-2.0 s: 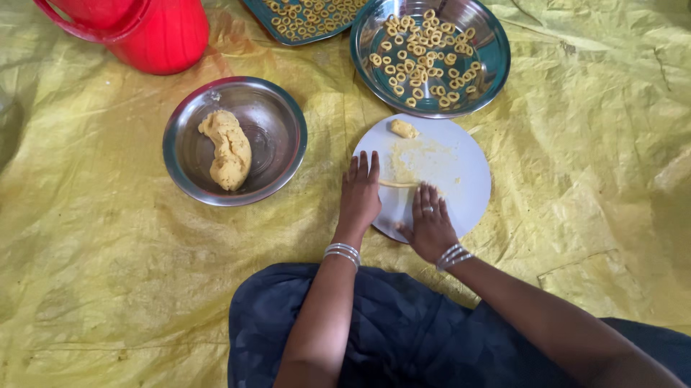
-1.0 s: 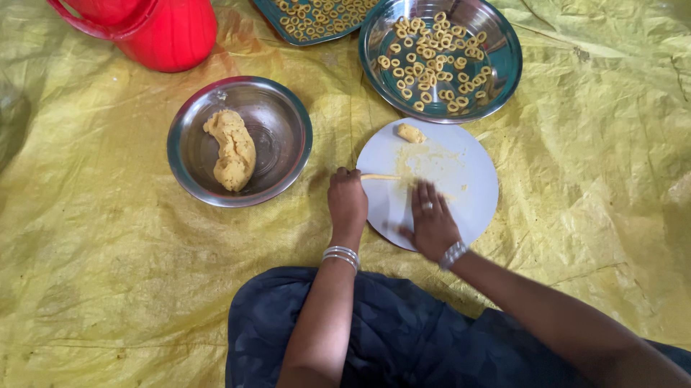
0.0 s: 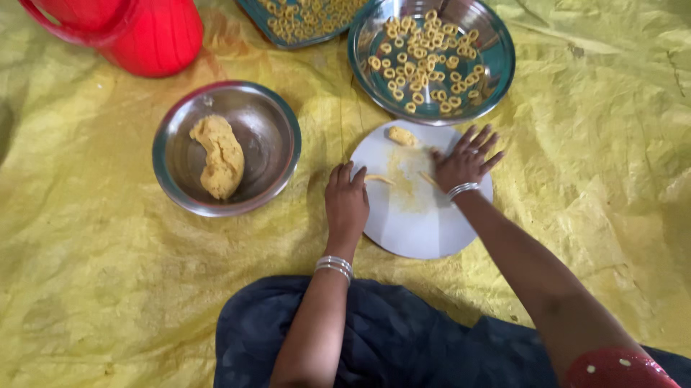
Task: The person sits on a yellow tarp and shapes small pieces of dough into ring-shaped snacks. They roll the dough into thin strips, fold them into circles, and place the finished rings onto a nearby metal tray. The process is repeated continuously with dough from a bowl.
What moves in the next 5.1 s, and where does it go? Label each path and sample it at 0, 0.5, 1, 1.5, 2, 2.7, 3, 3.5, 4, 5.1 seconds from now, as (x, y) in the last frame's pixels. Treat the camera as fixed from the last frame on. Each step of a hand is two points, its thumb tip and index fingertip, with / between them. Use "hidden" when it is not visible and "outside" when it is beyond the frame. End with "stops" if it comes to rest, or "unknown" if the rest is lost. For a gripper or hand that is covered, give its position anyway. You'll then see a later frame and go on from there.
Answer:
short yellow dough piece: (430, 180) hidden hidden hidden hidden hidden (415, 197) hidden hidden (407, 182)
right hand: (435, 153)/(477, 130) (416, 186)/(443, 149) (395, 223)/(417, 183) (393, 232)/(418, 191) (417, 183)/(445, 148) (401, 211)/(421, 173) (417, 186)/(443, 147) (402, 233)/(422, 190) (396, 233)/(420, 187) (393, 235)/(411, 195)

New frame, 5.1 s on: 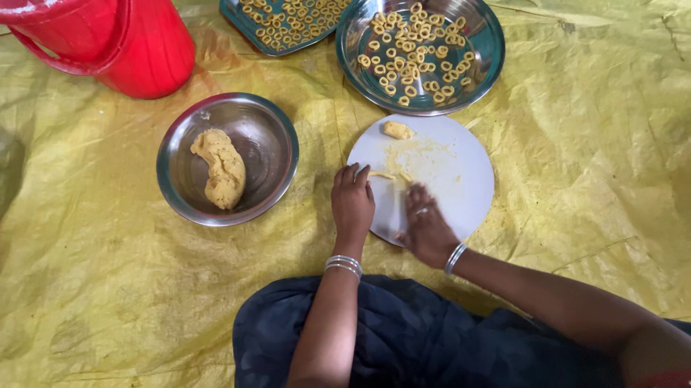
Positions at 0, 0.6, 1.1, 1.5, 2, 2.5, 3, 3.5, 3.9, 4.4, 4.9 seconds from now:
short yellow dough piece: (407, 178) (410, 174) hidden hidden hidden hidden hidden hidden hidden hidden (458, 146)
left hand: (367, 184)/(367, 168) (368, 182)/(368, 166) (366, 183)/(365, 165) (364, 183)/(363, 167) (366, 183)/(365, 167) (365, 181)/(364, 165) (367, 181)/(366, 165) (368, 183)/(367, 167) (369, 184)/(369, 167) (367, 184)/(367, 168) (383, 188)/(383, 172)
right hand: (397, 232)/(413, 190) (400, 222)/(420, 183) (410, 203)/(427, 161) (397, 213)/(408, 170) (388, 213)/(406, 168) (423, 157)/(448, 122) (423, 154)/(454, 119) (425, 161)/(448, 126) (443, 146)/(478, 116) (429, 160)/(454, 131) (449, 152)/(456, 147)

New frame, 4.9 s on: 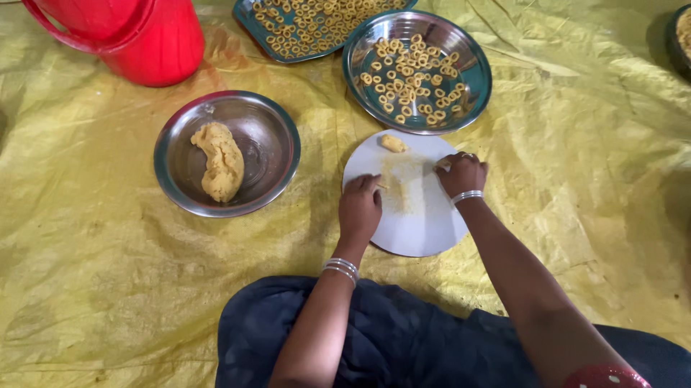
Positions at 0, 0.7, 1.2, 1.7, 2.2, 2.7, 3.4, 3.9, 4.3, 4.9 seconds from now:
short yellow dough piece: (445, 164) (395, 196) (392, 192) (394, 199) (407, 202) (420, 205) (418, 207) (418, 209) (415, 205) (400, 193)
small yellow dough ring: hidden hidden hidden (394, 205) (399, 216) (390, 211) (395, 216) (397, 188) hidden hidden
left hand: (377, 194)/(378, 179) (381, 194)/(383, 192) (382, 192)/(385, 185) (389, 199)/(388, 188) (396, 207)/(381, 181) (390, 203)/(383, 189) (393, 211)/(393, 204) (398, 175)/(396, 178) (383, 153)/(379, 153) (386, 188)/(390, 187)
right hand: (436, 168)/(443, 165) (408, 193)/(409, 191) (400, 195)/(405, 189) (399, 198)/(401, 195) (405, 210)/(399, 197) (424, 195)/(418, 194) (422, 195)/(416, 192) (420, 197)/(416, 196) (418, 196)/(415, 193) (410, 190)/(418, 178)

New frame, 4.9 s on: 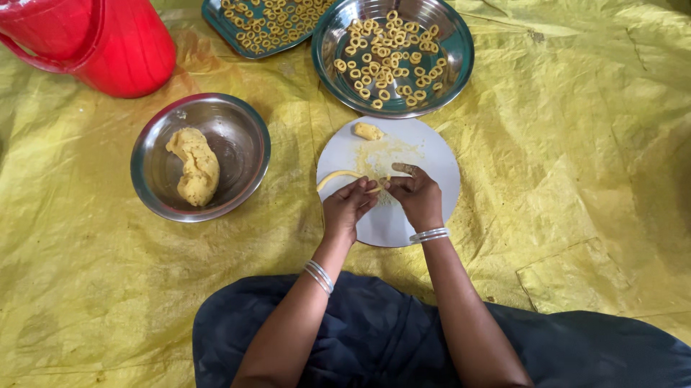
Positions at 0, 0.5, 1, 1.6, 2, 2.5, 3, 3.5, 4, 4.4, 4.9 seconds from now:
thin yellow dough strip: (338, 172) (338, 172) (338, 172) (338, 172) (338, 172) (338, 172) (344, 178) (366, 183) (375, 190) (355, 194) (364, 184)
left hand: (363, 183)/(369, 181) (362, 183)/(363, 175) (369, 191)/(367, 176) (370, 191)/(369, 179) (378, 196)/(377, 189) (340, 171)/(338, 168) (334, 184)/(331, 182) (372, 184)/(371, 180) (368, 194)/(370, 182) (341, 193)/(319, 168) (346, 206)/(318, 171)
right hand: (386, 184)/(395, 170) (382, 185)/(385, 176) (379, 191)/(382, 185) (395, 179)/(398, 163) (404, 178)/(385, 187) (420, 128)/(408, 141) (370, 190)/(375, 175) (391, 199)/(400, 170) (423, 173)/(427, 160) (357, 202)/(365, 153) (366, 173)/(398, 136)

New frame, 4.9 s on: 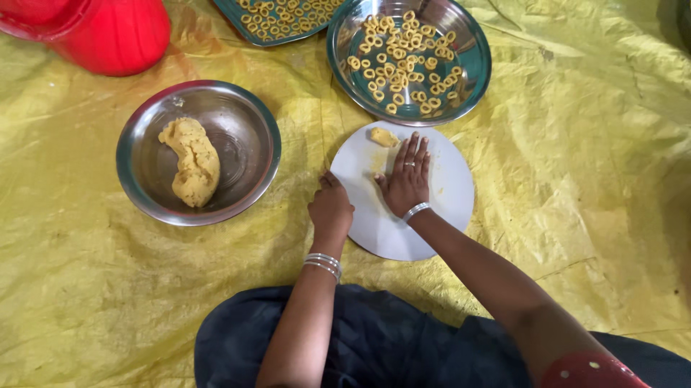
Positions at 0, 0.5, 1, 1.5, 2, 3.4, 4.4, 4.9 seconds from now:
thin yellow dough strip: (380, 188) (385, 178) (374, 211) (367, 206) (362, 201) hidden hidden hidden
right hand: (376, 175)/(411, 140) (396, 166)/(431, 137) (374, 207)/(402, 163) (362, 219)/(385, 178) (356, 216)/(381, 174) (391, 197)/(407, 157) (368, 223)/(374, 177) (386, 210)/(395, 165)

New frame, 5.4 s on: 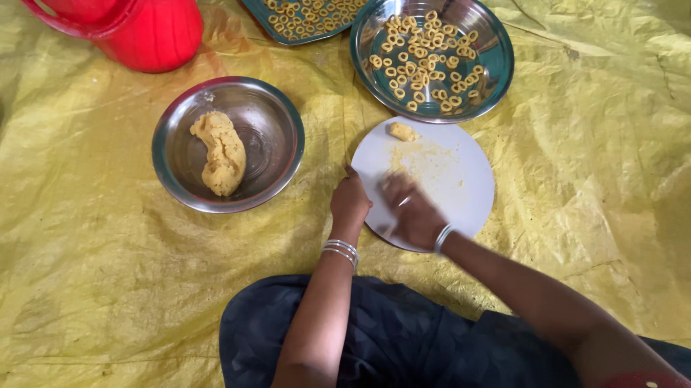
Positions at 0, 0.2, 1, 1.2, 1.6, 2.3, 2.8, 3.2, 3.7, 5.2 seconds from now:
thin yellow dough strip: hidden (431, 163) (446, 171) (449, 173) (455, 177) hidden hidden (436, 177) (436, 184) (445, 184)
right hand: (383, 227)/(394, 181) (424, 170)/(448, 132) (382, 221)/(393, 174) (389, 221)/(394, 173) (450, 147)/(475, 122) (411, 167)/(445, 134) (442, 161)/(475, 135) (442, 150)/(437, 142) (426, 153)/(446, 150) (393, 240)/(413, 196)

